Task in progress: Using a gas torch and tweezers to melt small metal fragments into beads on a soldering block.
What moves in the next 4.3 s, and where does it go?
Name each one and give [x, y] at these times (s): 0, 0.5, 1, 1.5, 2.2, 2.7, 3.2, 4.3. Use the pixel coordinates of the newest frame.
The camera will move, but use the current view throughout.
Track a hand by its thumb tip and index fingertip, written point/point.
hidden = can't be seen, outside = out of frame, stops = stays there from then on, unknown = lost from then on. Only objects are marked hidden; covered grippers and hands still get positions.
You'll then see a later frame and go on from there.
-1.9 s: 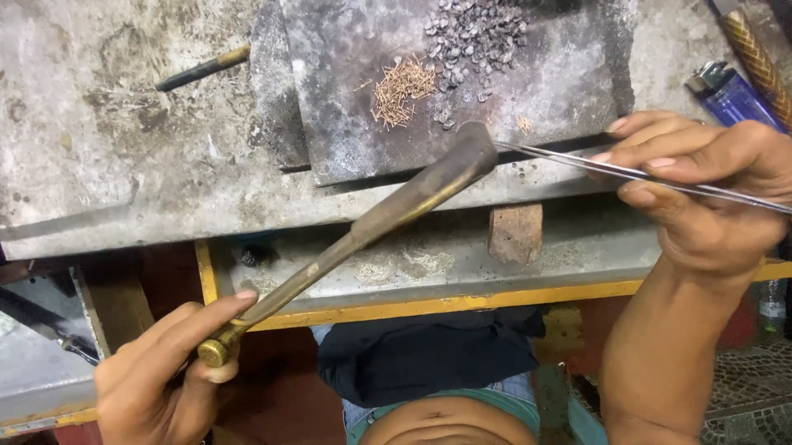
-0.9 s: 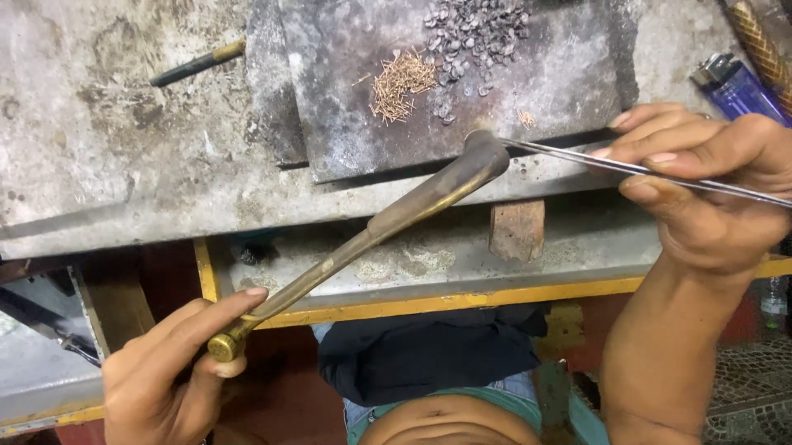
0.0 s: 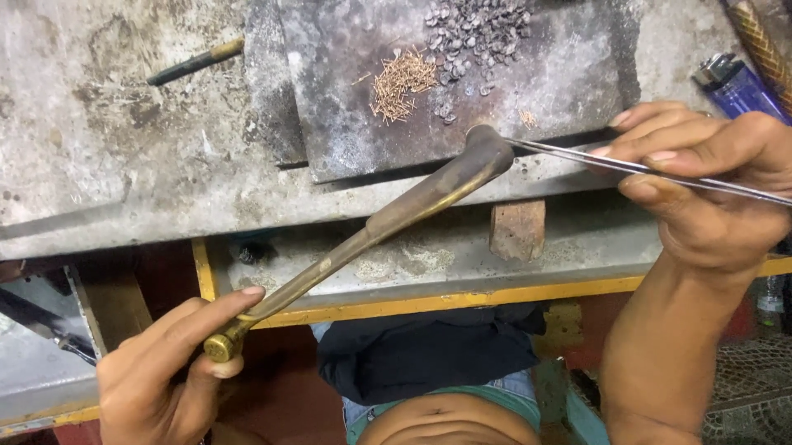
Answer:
brass gas torch: [372, 230] [364, 231] [348, 228] [335, 224] [281, 215] [266, 212] [286, 205] [288, 206]
long steel tweezers: [656, 173] [655, 174] [650, 172] [651, 171] outside [700, 137] [661, 151] [680, 164]
small metal bead: hidden hidden hidden hidden hidden hidden [484, 91] [491, 117]
left hand: [227, 359]/[250, 288] [222, 361]/[239, 288] [213, 363]/[227, 292] [201, 364]/[215, 293] [172, 368]/[192, 306] [160, 369]/[180, 303] [172, 354]/[195, 293] [175, 354]/[195, 293]
right hand: [628, 180]/[673, 164] [627, 181]/[671, 166] [625, 183]/[675, 163] [625, 174]/[665, 166] outside [653, 134]/[704, 122] [608, 153]/[655, 134] [641, 163]/[689, 150]

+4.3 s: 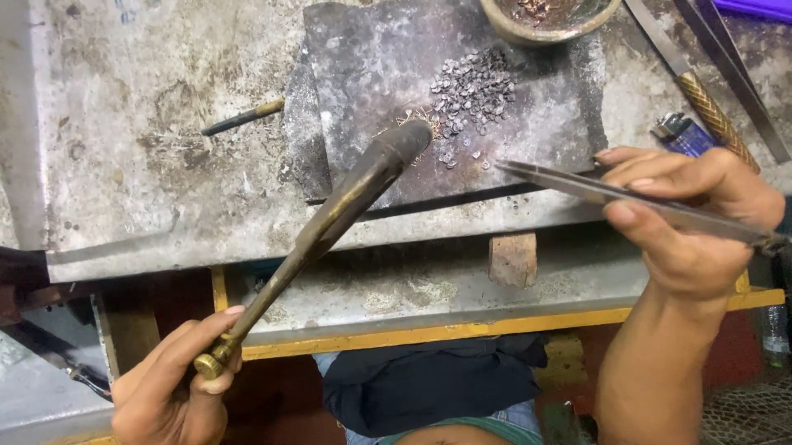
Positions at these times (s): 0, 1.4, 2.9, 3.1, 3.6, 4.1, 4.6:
brass gas torch: [316, 236] [363, 244] [375, 251] [375, 256] [386, 262] [380, 259] [367, 256]
long steel tweezers: [641, 203] [628, 218] [638, 189] [635, 180] [640, 194] [625, 211] [616, 212]
small metal bead: [485, 164] [480, 179] hidden hidden [469, 181] stops
left hand: [219, 360]/[232, 311] [256, 352]/[269, 297] [260, 363]/[273, 304] [258, 364]/[275, 309] [263, 363]/[280, 308] [261, 362]/[279, 307] [253, 363]/[267, 306]
right hand: [610, 202]/[647, 192] [591, 226]/[629, 210] [619, 168]/[647, 192] [604, 151]/[637, 190] [630, 198]/[668, 181] [593, 218]/[633, 203] [583, 218]/[625, 206]

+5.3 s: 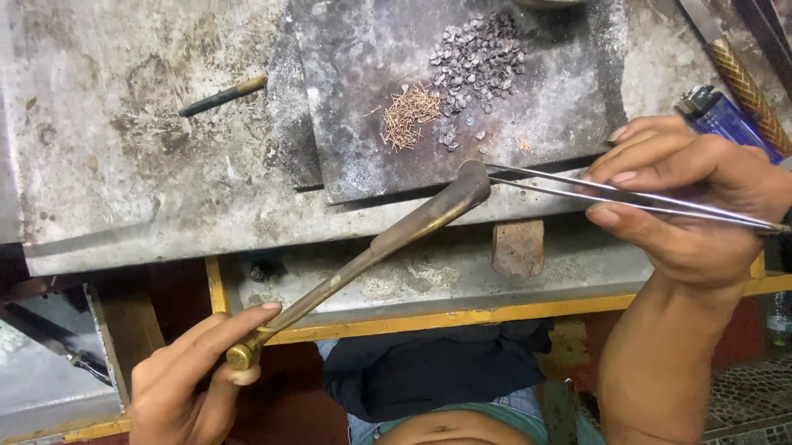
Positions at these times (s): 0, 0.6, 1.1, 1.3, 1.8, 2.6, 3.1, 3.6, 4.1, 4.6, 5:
brass gas torch: [376, 250] [361, 242] [329, 237] [328, 235] [331, 238] [328, 236] [323, 237] [328, 254] [365, 253] [375, 250] [377, 251]
long steel tweezers: [637, 200] [676, 169] [708, 168] [718, 162] [719, 172] [699, 152] [728, 70] [727, 113] [661, 193] stops
left hand: [246, 365]/[267, 303] [238, 369]/[254, 303] [218, 364]/[239, 304] [220, 364]/[238, 305] [224, 370]/[240, 306] [219, 367]/[237, 304] [213, 379]/[231, 313] [211, 395]/[226, 320] [232, 385]/[251, 315] [238, 380]/[259, 310] [236, 385]/[259, 311]
right hand: [588, 203]/[634, 187] [668, 171]/[712, 156] [693, 147]/[740, 171] [704, 143]/[744, 165] [700, 146]/[738, 172] [682, 126]/[724, 158] [673, 46]/[709, 79] [690, 92]/[755, 108] [612, 198]/[648, 186] [613, 202]/[652, 190] [613, 211]/[651, 194]

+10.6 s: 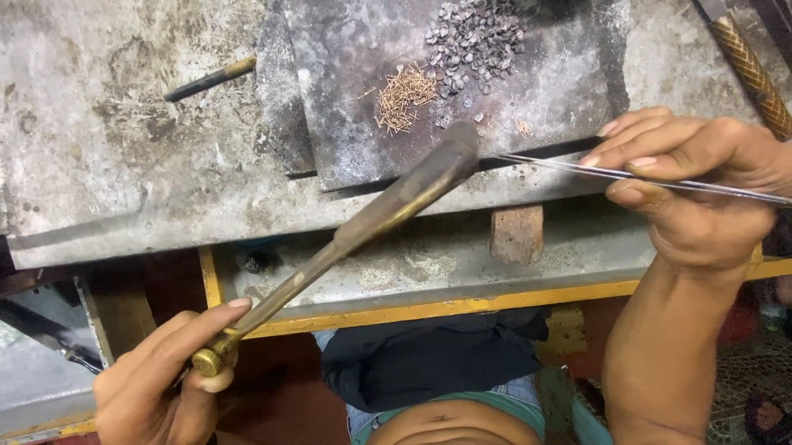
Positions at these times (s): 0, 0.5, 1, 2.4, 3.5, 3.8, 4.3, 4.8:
brass gas torch: [346, 237] [328, 234] [312, 231] [340, 240] [375, 239] [375, 241] [266, 217] [264, 227]
long steel tweezers: [651, 179] [652, 182] [667, 160] [640, 182] [650, 174] [666, 151] [687, 139] [671, 179]
left hand: [222, 365]/[238, 300] [208, 337]/[232, 303] [204, 375]/[221, 305] [226, 373]/[239, 305] [236, 363]/[259, 298] [239, 365]/[258, 299] [165, 333]/[199, 301] [187, 380]/[198, 324]
right hand: [607, 184]/[648, 178] [605, 184]/[644, 181] [640, 164]/[684, 164] [595, 183]/[639, 172] [621, 179]/[669, 160] [664, 148]/[699, 136] [680, 122]/[715, 126] [612, 183]/[657, 168]

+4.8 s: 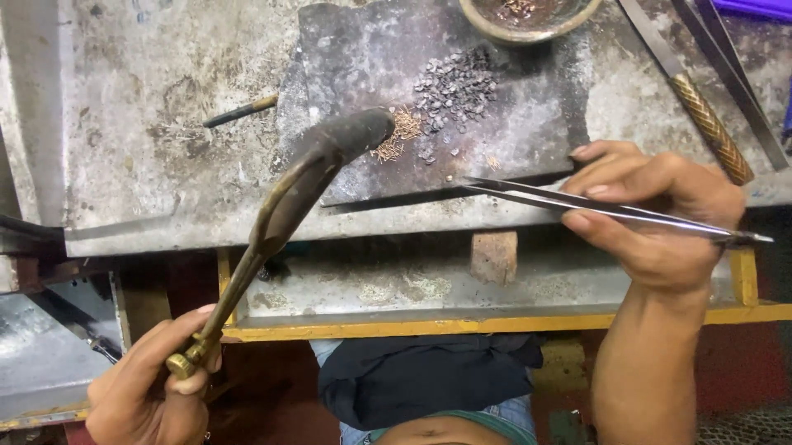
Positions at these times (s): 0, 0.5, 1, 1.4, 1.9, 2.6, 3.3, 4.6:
brass gas torch: [270, 231] [270, 238] [282, 235] [306, 243] [362, 269] [356, 255] [298, 266] [307, 262]
long steel tweezers: [616, 210] [589, 214] [596, 207] [582, 211] [603, 202] [584, 196] [641, 182] [644, 176]
left hand: [192, 351]/[207, 309] [185, 349]/[206, 319] [200, 351]/[214, 307] [210, 322]/[229, 294] [206, 342]/[251, 299] [215, 315]/[252, 293] [181, 377]/[212, 313] [193, 358]/[223, 303]
right hand: [568, 211]/[604, 200] [540, 214]/[575, 205] [554, 210]/[592, 196] [545, 212]/[583, 202] [600, 216]/[627, 190] [583, 190]/[606, 187] [644, 165]/[672, 171] [641, 156]/[680, 172]

